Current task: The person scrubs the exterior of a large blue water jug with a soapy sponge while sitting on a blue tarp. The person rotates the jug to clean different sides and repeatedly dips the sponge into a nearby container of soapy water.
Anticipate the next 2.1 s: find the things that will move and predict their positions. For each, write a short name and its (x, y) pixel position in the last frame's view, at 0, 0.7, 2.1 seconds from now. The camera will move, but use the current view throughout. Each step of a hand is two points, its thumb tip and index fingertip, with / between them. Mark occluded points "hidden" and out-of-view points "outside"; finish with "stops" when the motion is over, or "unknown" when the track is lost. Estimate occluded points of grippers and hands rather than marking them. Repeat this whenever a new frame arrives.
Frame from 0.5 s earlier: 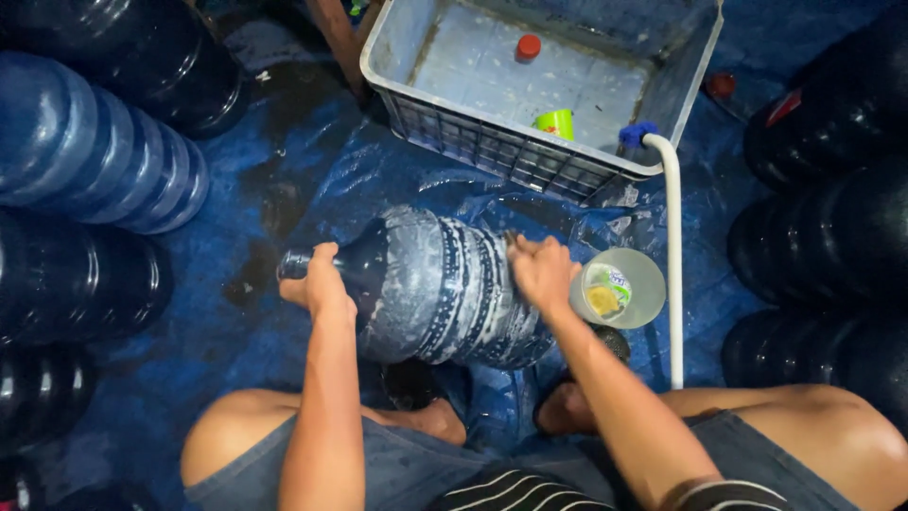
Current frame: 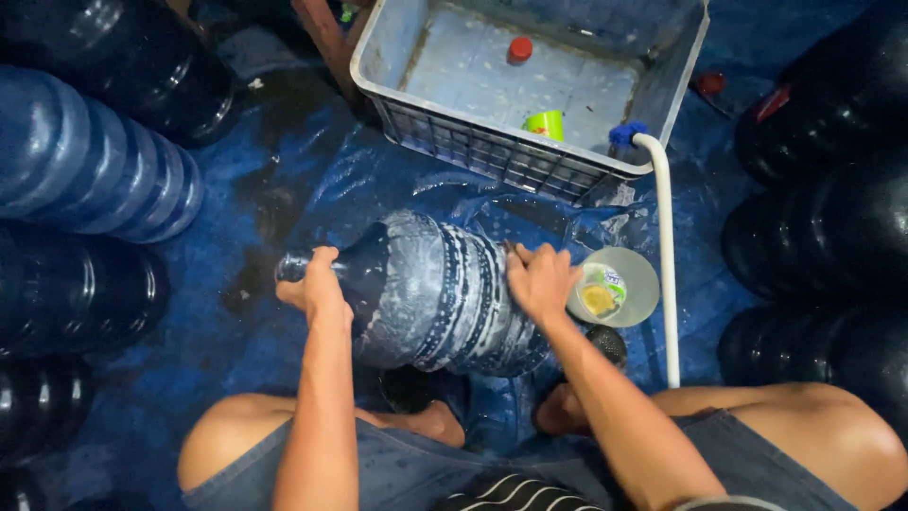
scrubbing sponge: (516, 257) (513, 287) (524, 278)
left hand: (336, 245)/(282, 280) (323, 250)/(273, 292) (330, 261)/(308, 261)
right hand: (507, 257)/(520, 253) (525, 299)/(512, 283) (521, 283)/(524, 282)

